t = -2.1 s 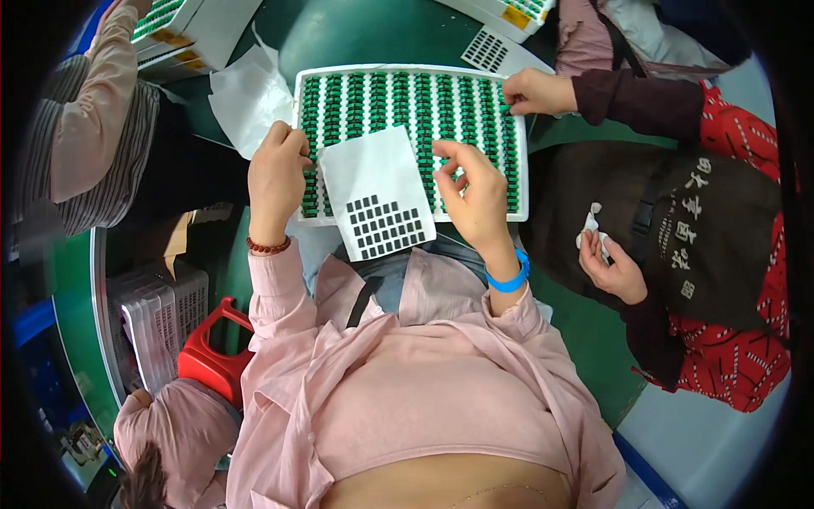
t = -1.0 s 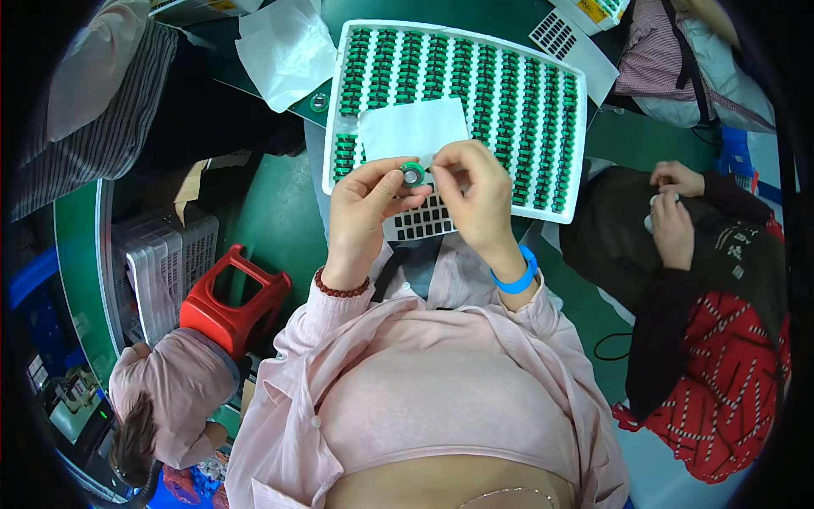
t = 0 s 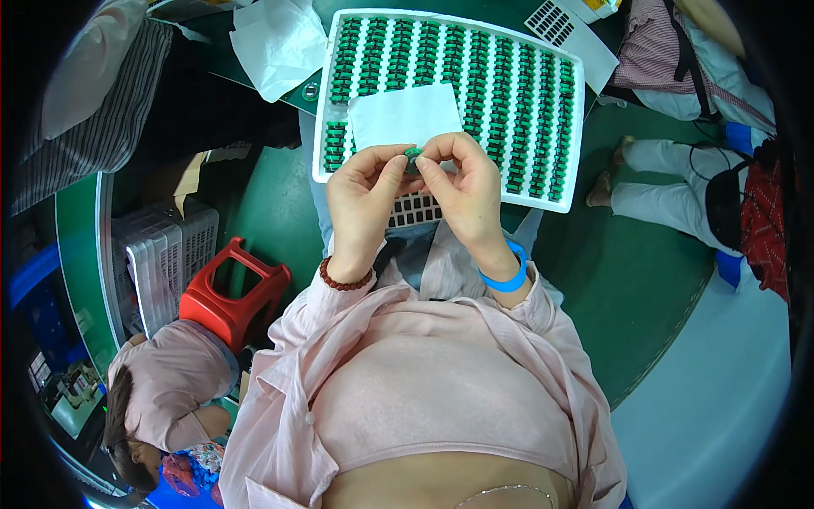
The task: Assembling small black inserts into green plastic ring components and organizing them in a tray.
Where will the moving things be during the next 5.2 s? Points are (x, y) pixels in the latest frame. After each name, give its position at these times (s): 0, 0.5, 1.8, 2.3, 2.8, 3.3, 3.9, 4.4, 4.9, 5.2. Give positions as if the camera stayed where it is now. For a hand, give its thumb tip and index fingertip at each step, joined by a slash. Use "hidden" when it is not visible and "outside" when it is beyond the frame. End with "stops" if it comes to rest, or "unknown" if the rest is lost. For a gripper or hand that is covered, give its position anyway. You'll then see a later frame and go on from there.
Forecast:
green plastic ring: (412, 159) (391, 163) hidden hidden hidden hidden hidden hidden hidden hidden
green plastic ring: hidden hidden hidden (337, 91) (397, 159) (403, 161) (338, 113) hidden hidden hidden
left hand: (401, 158)/(410, 148) (385, 163)/(386, 152) (333, 96)/(332, 93) (332, 106)/(325, 107) (381, 154)/(390, 141) (390, 159)/(397, 147) (338, 120)/(342, 109) (337, 101)/(341, 97) (333, 100)/(337, 100) (329, 99)/(338, 100)
right hand: (420, 162)/(425, 157) (419, 168)/(432, 143) (411, 168)/(405, 157) (411, 165)/(411, 159) (412, 159)/(410, 157) (412, 158)/(414, 155) (420, 160)/(423, 143) (419, 161)/(418, 144) (417, 164)/(414, 151) (418, 164)/(412, 153)

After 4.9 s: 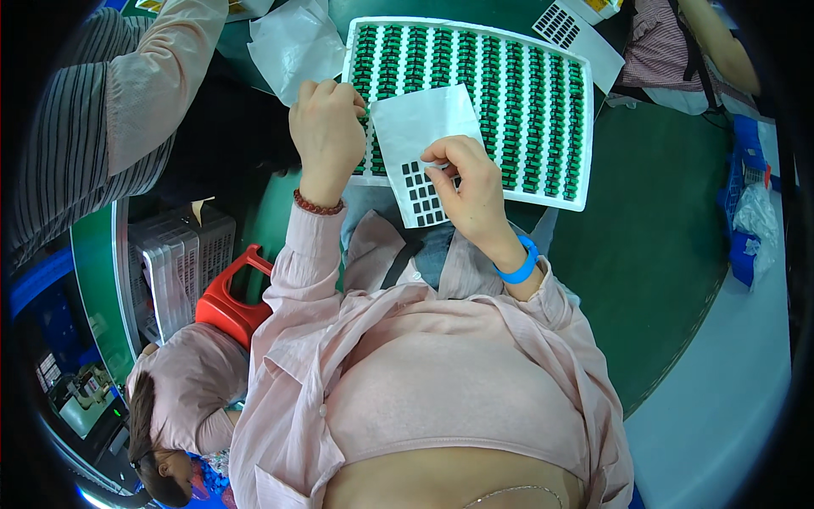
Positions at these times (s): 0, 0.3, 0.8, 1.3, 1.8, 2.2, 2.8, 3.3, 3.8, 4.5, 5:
green plastic ring: hidden hidden hidden (355, 86) (397, 157) (414, 163) (416, 165) (416, 165) (413, 162) (421, 154) (462, 154)
left hand: (351, 108)/(355, 108) (348, 107)/(356, 107) (354, 97)/(355, 94) (352, 79)/(351, 80) (379, 152)/(382, 145) (401, 158)/(410, 146) (405, 174)/(414, 145) (407, 174)/(414, 147) (405, 172)/(411, 145) (411, 170)/(414, 147) (465, 169)/(461, 148)
right hand: (434, 168)/(431, 156) (435, 168)/(429, 157) (429, 170)/(420, 159) (427, 168)/(428, 164) (433, 158)/(434, 154) (426, 162)/(425, 158) (428, 158)/(423, 156) (426, 162)/(426, 161) (422, 161)/(424, 159) (431, 155)/(436, 156) (466, 158)/(485, 141)

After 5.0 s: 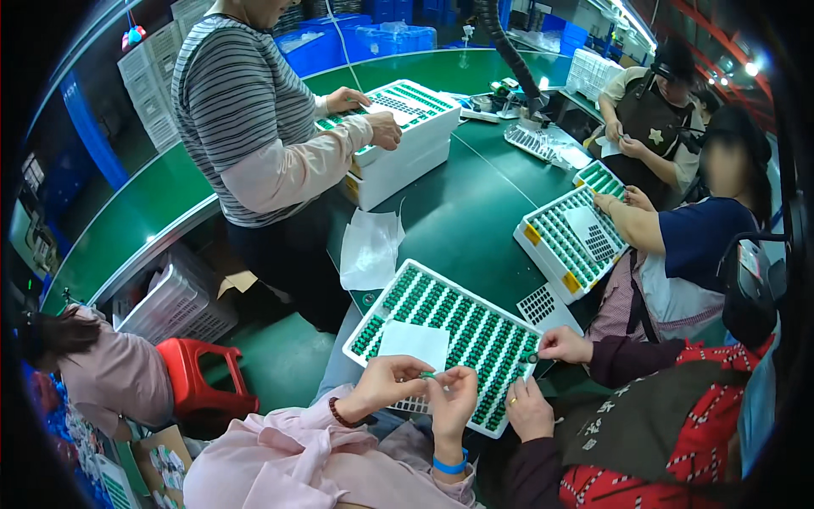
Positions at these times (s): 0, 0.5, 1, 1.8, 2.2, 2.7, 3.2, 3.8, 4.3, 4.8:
green plastic ring: (429, 375) (449, 384) (430, 370) hidden hidden hidden hidden hidden hidden hidden
green plastic ring: hidden hidden hidden hidden hidden hidden (392, 357) (397, 360) (397, 357) (386, 308)
left hand: (426, 384)/(430, 372) (440, 386)/(447, 378) (420, 374)/(433, 364) (384, 308)/(388, 307) (380, 311)/(389, 306) (393, 303)/(392, 300) (383, 349)/(382, 351) (389, 355)/(388, 358) (392, 356)/(388, 356) (382, 303)/(388, 301)
right hand: (431, 379)/(448, 373) (461, 379)/(465, 378) (448, 375)/(450, 368) (418, 376)/(420, 362) (393, 380)/(394, 369) (393, 372)/(396, 368) (403, 364)/(404, 363) (403, 364)/(408, 360) (402, 363)/(411, 358) (400, 375)/(406, 364)

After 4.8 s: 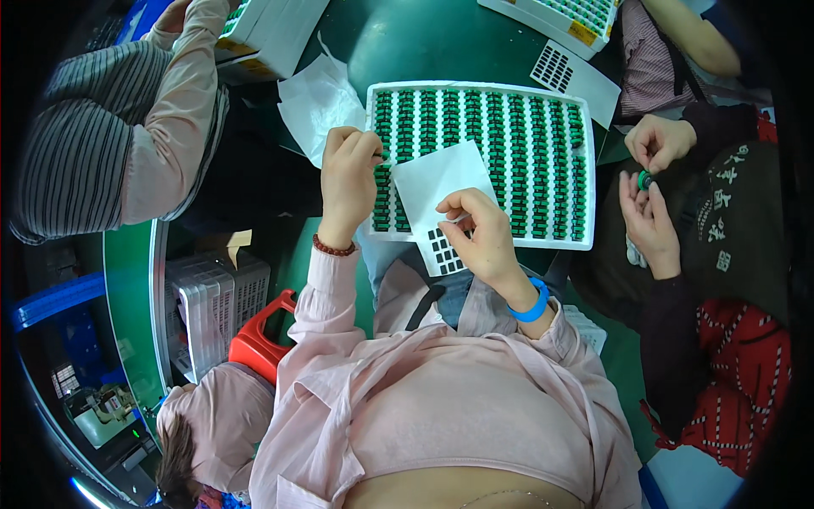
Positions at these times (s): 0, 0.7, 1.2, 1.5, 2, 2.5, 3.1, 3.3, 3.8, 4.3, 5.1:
green plastic ring: hidden hidden hidden hidden (358, 132) (399, 211) (427, 210) (437, 203) (436, 198) (401, 172) (385, 136)
left hand: (371, 156)/(375, 150) (372, 157)/(376, 157) (378, 140)/(377, 140) (376, 156)/(375, 154) (364, 136)/(361, 136) (390, 212)/(392, 198) (417, 210)/(417, 201) (427, 206)/(427, 198) (429, 201)/(427, 194) (402, 178)/(400, 166) (377, 142)/(385, 136)
right hand: (444, 224)/(444, 209) (447, 220)/(445, 209) (451, 213)/(448, 205) (443, 217)/(441, 211) (462, 205)/(459, 199) (446, 226)/(441, 218) (443, 208)/(444, 203) (445, 204)/(446, 199) (444, 197)/(445, 191) (454, 199)/(458, 182) (459, 197)/(457, 175)

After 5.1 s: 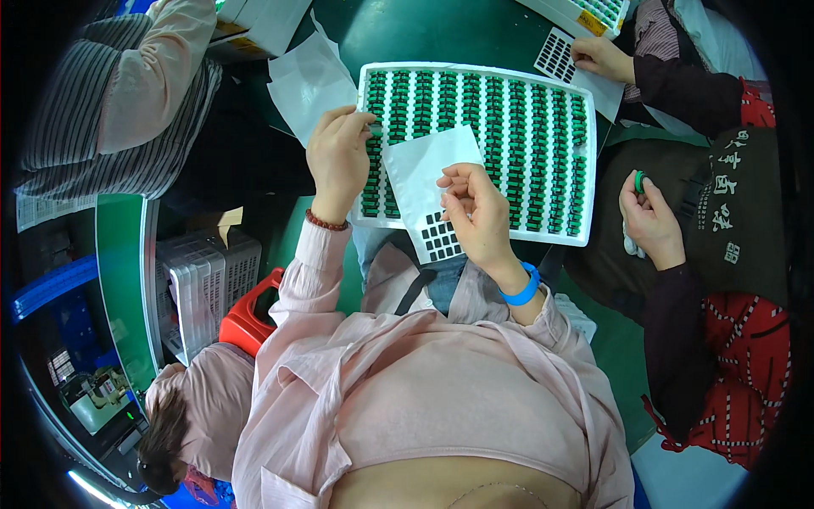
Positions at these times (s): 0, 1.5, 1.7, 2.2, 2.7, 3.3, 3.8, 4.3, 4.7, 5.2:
left hand: (366, 134)/(374, 127) (375, 119)/(378, 115) (368, 112)/(370, 110) (405, 201)/(406, 191) (405, 197)/(412, 193) (409, 195)/(415, 191) (414, 201)/(412, 191) (365, 127)/(369, 122) (384, 134)/(379, 137) (360, 139)/(360, 136)
right hand: (448, 194)/(447, 171) (437, 221)/(431, 207) (436, 221)/(431, 208) (432, 219)/(435, 213) (429, 198)/(429, 197) (429, 194)/(431, 190) (436, 193)/(443, 179) (446, 188)/(442, 176) (454, 201)/(450, 194) (429, 202)/(426, 192)

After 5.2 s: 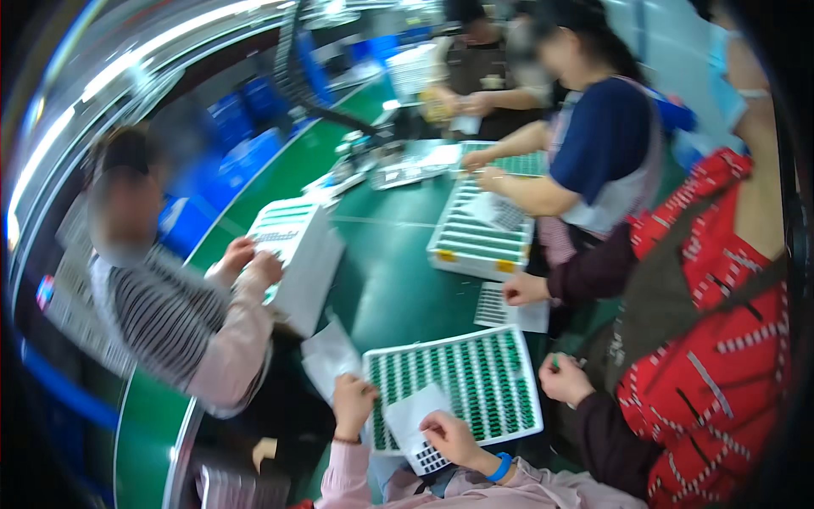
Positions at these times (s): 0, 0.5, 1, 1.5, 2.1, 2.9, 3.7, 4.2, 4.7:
white backing sheet with black inserts: (425, 428) (425, 428) (425, 428) (425, 428) (425, 428) (425, 428) (425, 428) (448, 408) (443, 405)
green plastic ring: hidden hidden hidden hidden hidden hidden hidden (395, 389) (437, 422)
left hand: (376, 391)/(375, 389) (376, 387)/(376, 386) (371, 385)/(371, 382) (376, 386)/(376, 385) (379, 386)/(380, 384) (379, 383)/(379, 383) (387, 375)/(386, 373) (391, 393)/(389, 391) (427, 419)/(433, 415)
right hand: (430, 430)/(426, 424) (426, 426)/(427, 419) (421, 424)/(422, 419) (427, 420)/(426, 413) (434, 443)/(423, 439) (524, 502)/outside (466, 415)/(461, 413) (452, 426)/(450, 421) (453, 419)/(454, 416)

